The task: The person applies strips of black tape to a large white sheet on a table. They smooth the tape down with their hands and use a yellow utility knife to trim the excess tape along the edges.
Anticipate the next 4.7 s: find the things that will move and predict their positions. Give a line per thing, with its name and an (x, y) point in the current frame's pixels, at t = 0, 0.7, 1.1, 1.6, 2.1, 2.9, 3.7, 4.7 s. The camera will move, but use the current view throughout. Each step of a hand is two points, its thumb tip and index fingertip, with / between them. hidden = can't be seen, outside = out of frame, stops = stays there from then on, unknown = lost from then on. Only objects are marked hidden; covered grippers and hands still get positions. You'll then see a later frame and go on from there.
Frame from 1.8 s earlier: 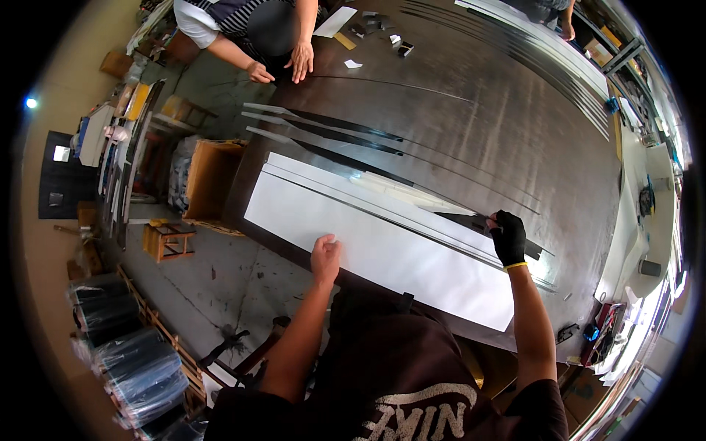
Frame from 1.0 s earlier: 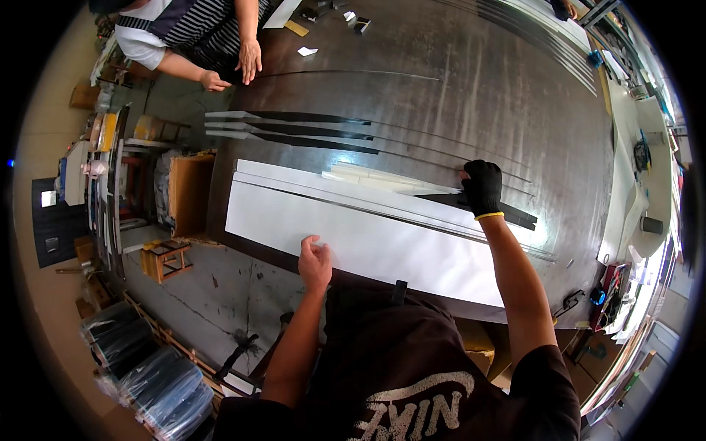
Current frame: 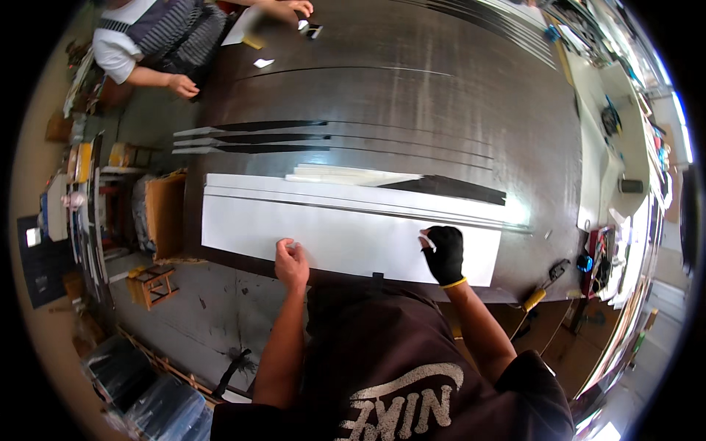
long thin dark rod: (340, 198) (340, 198) (349, 194) (348, 193) (335, 237) (334, 243) (358, 248) (358, 248)
left hand: (297, 245)/(289, 242) (300, 247)/(294, 245) (310, 252)/(304, 252) (314, 252)/(308, 253) (311, 259)/(307, 260) (312, 259)/(309, 261) (349, 241)/(342, 219) (375, 214)/(376, 183)
right hand: (423, 239)/(425, 233) (484, 229)/(488, 220) (495, 219)/(496, 219) (512, 225)/(514, 214) (501, 265)/(503, 257) (496, 258)/(498, 260) (487, 237)/(491, 227) (487, 210)/(495, 201)

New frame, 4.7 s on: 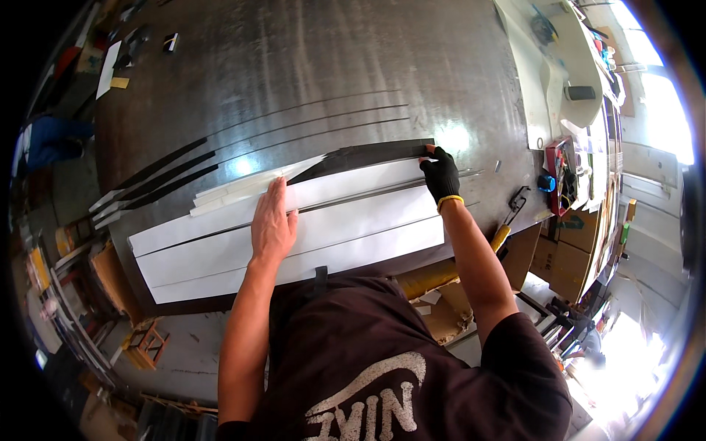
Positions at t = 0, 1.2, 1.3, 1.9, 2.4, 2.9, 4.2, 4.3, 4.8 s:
black and white tapered tape strip: (314, 176) (306, 176) (308, 174) (305, 203) (291, 267) (292, 262) (301, 257) stops
left hand: (293, 211)/(281, 179) (279, 194)/(266, 176) (275, 194)/(263, 178) (233, 209)/(240, 205) (226, 280)/(228, 281) (252, 275)/(250, 275) (292, 258)/(284, 265) stops
right hand: (419, 160)/(426, 147) (454, 146)/(444, 156) (456, 147)/(445, 159) (470, 187)/(456, 201) (408, 234)/(408, 238) (390, 247)/(396, 242) (315, 260)/(323, 256) stops

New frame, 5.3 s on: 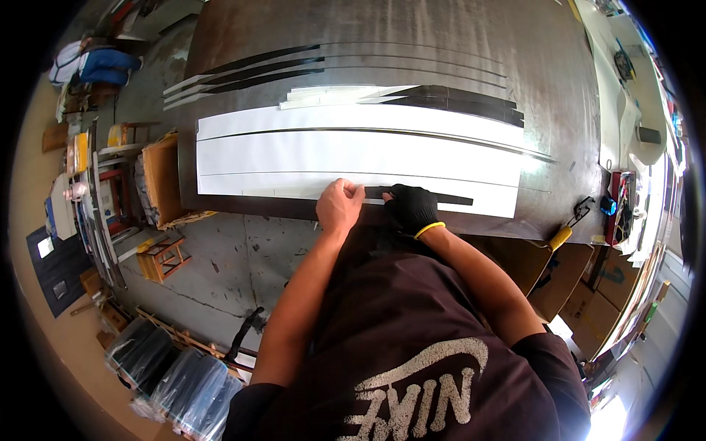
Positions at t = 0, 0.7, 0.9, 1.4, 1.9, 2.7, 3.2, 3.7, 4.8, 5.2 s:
black and white tapered tape strip: (368, 192) (370, 192) (369, 193) (364, 194) (350, 195) (367, 198) (360, 197) (342, 208) (342, 220) (341, 209)
white backing paper strip: hidden hidden (358, 188) (326, 190) (220, 206) (171, 156) hidden hidden hidden hidden
left hand: (361, 186)/(351, 192) (362, 189)/(357, 189) (362, 187)/(357, 188) (313, 184)/(315, 185) (165, 216)/(168, 212) (173, 202)/(168, 201) (290, 207)/(287, 186) (289, 212)/(281, 191) (326, 223)/(339, 220) (285, 201)/(300, 194)
right hand: (384, 196)/(393, 197) (383, 196)/(392, 196) (384, 197)/(391, 197) (383, 197)/(391, 198) (387, 194)/(398, 200) (405, 198)/(417, 203) (398, 196)/(411, 206) (397, 233)/(392, 207) (398, 225)/(395, 220) (410, 215)/(407, 209)

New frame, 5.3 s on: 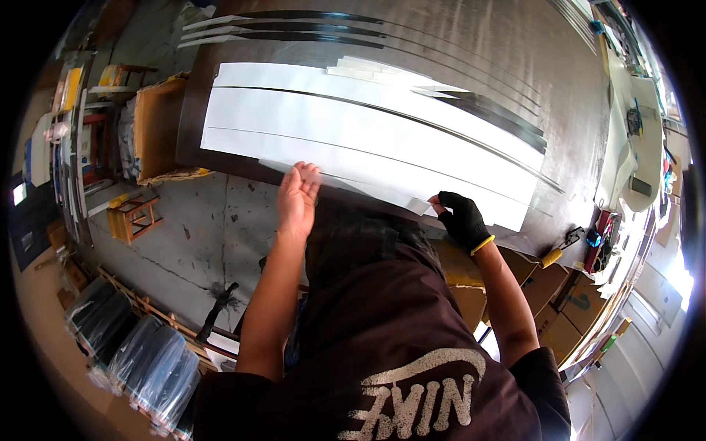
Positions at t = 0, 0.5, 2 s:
black and white tapered tape strip: (359, 187) (340, 174) (293, 154)
left hand: (290, 168)/(300, 163) (270, 157)/(271, 152) (228, 143)/(214, 133)
right hand: (435, 207)/(433, 201) (439, 194)/(438, 186) (245, 136)/(253, 129)

